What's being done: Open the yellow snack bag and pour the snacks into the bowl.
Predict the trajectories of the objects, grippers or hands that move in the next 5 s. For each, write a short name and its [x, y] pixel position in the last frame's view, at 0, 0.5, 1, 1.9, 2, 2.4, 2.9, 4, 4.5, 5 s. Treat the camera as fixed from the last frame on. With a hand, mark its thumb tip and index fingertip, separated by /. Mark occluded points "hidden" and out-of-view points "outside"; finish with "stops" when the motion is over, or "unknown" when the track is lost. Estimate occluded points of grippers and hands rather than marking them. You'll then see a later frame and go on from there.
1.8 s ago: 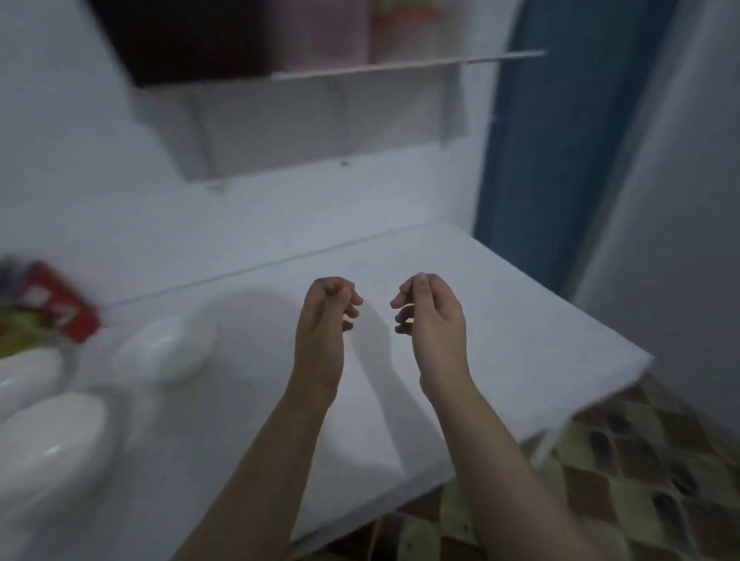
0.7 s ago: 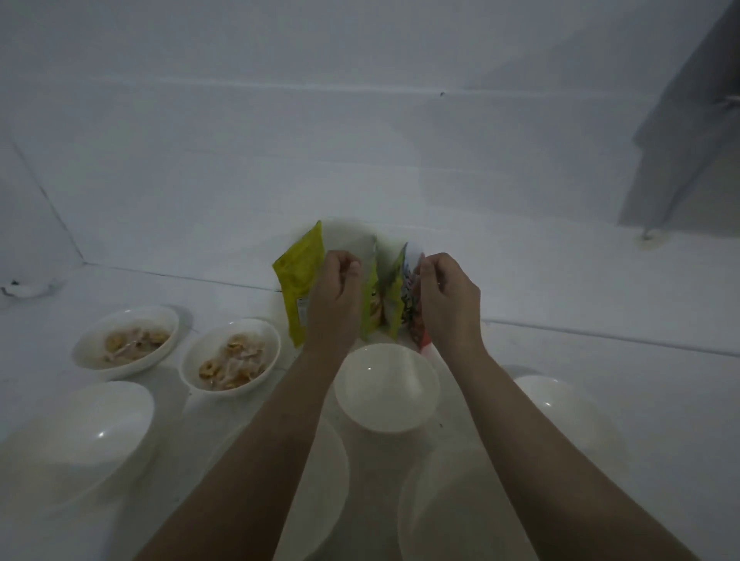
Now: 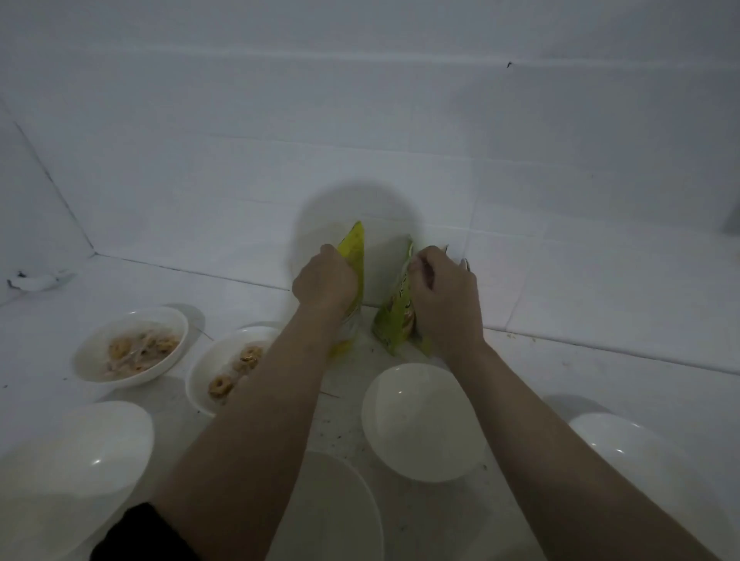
yellow Nabati snack bag: [347, 287] [366, 274] outside outside outside outside outside outside outside outside
left hand: [337, 259]/[328, 262] [344, 235]/[334, 258] outside outside outside unknown
right hand: [419, 262]/[415, 275] [460, 269]/[450, 292] outside outside unknown

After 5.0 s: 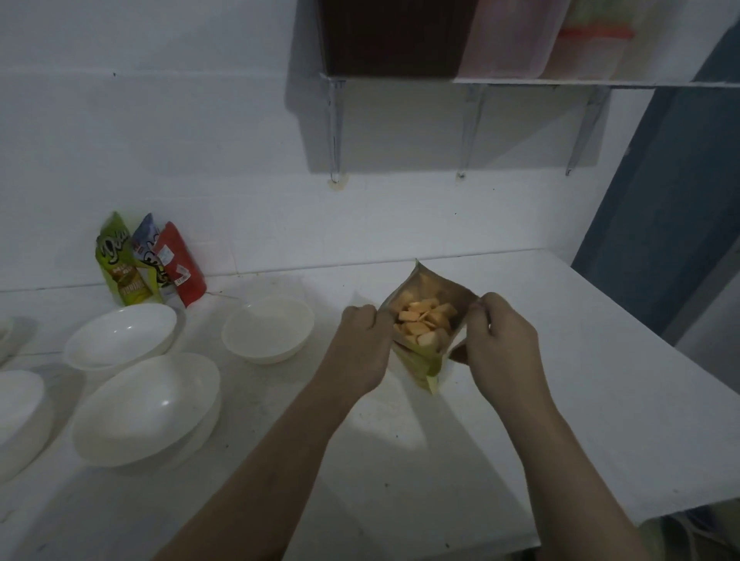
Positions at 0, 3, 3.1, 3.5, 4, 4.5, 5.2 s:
yellow Nabati snack bag: [425, 326] [51, 278] [65, 281] outside [15, 286] [20, 292] [14, 289]
right hand: [479, 301]/[472, 328] [118, 264]/[143, 291] [53, 247]/[73, 259] outside/[9, 232] [81, 237]/[82, 243] [98, 256]/[99, 258] [99, 258]/[99, 264]

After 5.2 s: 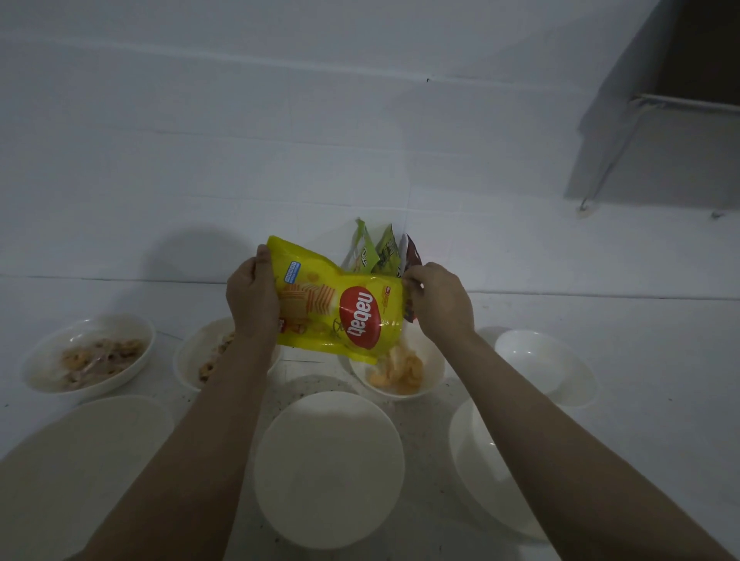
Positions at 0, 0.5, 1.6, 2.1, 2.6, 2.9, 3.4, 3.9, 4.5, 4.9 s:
yellow Nabati snack bag: [336, 303] [337, 302] [329, 298] [321, 294] [437, 308] [508, 307] [528, 310] stops
left hand: [262, 246]/[270, 283] [262, 245]/[271, 282] [250, 243]/[262, 280] [231, 255]/[255, 285] [359, 255]/[371, 286] [440, 250]/[459, 270] [483, 240]/[468, 258] [481, 237]/[474, 271] [483, 234]/[481, 271] [496, 239]/[493, 276]
right hand: [416, 279]/[404, 283] [419, 279]/[405, 281] [410, 270]/[399, 275] [404, 247]/[392, 245] [530, 271]/[513, 267] [602, 280]/[591, 277] [604, 302]/[593, 304] [599, 293]/[590, 296] [600, 294]/[589, 296] [565, 291]/[554, 286]

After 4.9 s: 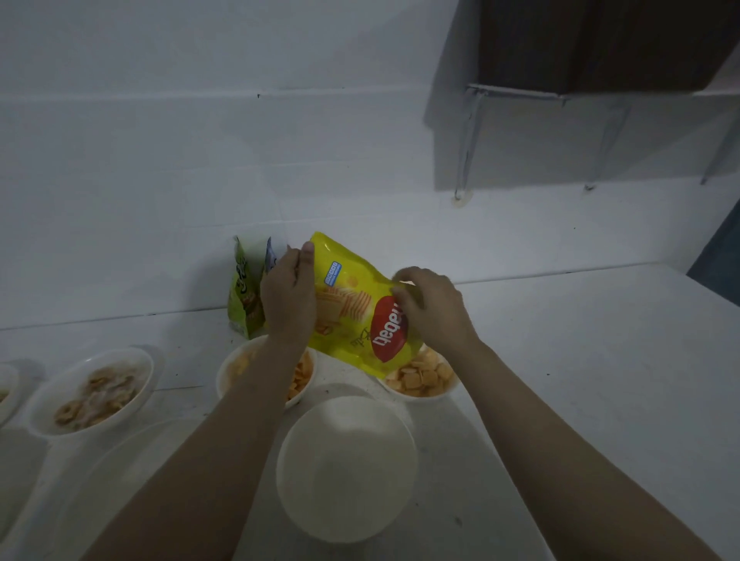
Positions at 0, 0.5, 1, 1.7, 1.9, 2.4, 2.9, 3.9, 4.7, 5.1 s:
yellow Nabati snack bag: [357, 308] [375, 299] [405, 293] [414, 314] [412, 314] [421, 289] [424, 294] [400, 302] [369, 258] [355, 267]
left hand: [308, 246]/[304, 283] [340, 252]/[325, 268] [376, 271]/[391, 264] [378, 264]/[382, 263] [380, 274]/[382, 261] [390, 294]/[392, 281] [380, 330]/[381, 318] [365, 261]/[373, 258] [312, 250]/[324, 244] [287, 283]/[297, 276]
right hand: [398, 286]/[395, 282] [382, 247]/[372, 253] [462, 256]/[447, 251] [453, 270]/[448, 269] [439, 274]/[437, 275] [458, 249]/[458, 253] [463, 264]/[462, 266] [410, 332]/[416, 326] [419, 304]/[420, 306] [417, 302]/[410, 304]

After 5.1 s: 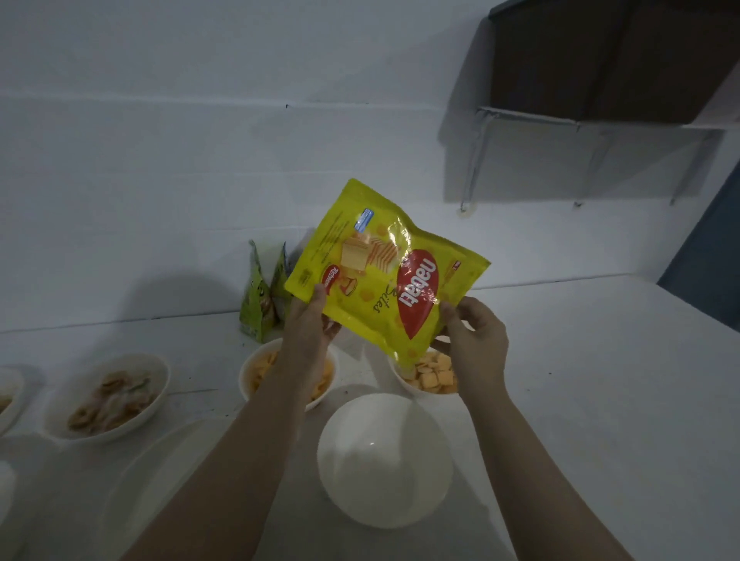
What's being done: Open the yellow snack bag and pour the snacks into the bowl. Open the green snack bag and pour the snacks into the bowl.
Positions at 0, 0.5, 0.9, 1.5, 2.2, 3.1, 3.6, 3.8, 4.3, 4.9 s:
yellow Nabati snack bag: [386, 271] [514, 309] outside outside outside outside hidden hidden hidden hidden
left hand: [322, 285]/[330, 279] [430, 344]/[437, 351] [629, 412]/[643, 425] outside outside outside outside [661, 371]/[688, 384] [279, 304]/[286, 312] [257, 278]/[256, 284]
right hand: [448, 303]/[442, 306] [571, 376]/[562, 377] outside outside outside outside outside outside [354, 289]/[350, 306] [314, 262]/[318, 280]

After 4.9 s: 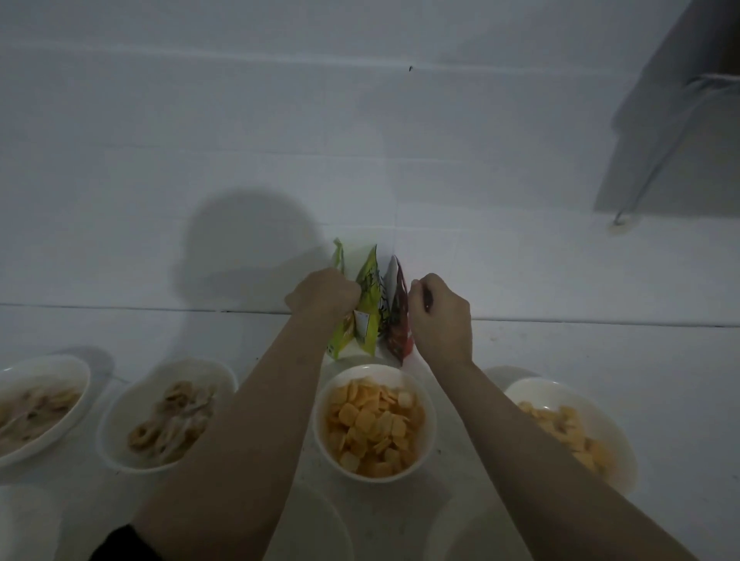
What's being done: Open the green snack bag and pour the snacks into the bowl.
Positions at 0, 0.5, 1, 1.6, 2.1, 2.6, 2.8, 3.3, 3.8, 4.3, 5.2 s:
green Deka snack bag: [341, 303] [314, 290] outside hidden outside outside outside outside outside outside outside
left hand: [342, 291]/[340, 297] [283, 257]/[287, 292] outside unknown
right hand: [419, 283]/[421, 307] [416, 273]/[416, 306] [402, 529]/outside outside outside outside outside outside outside outside outside

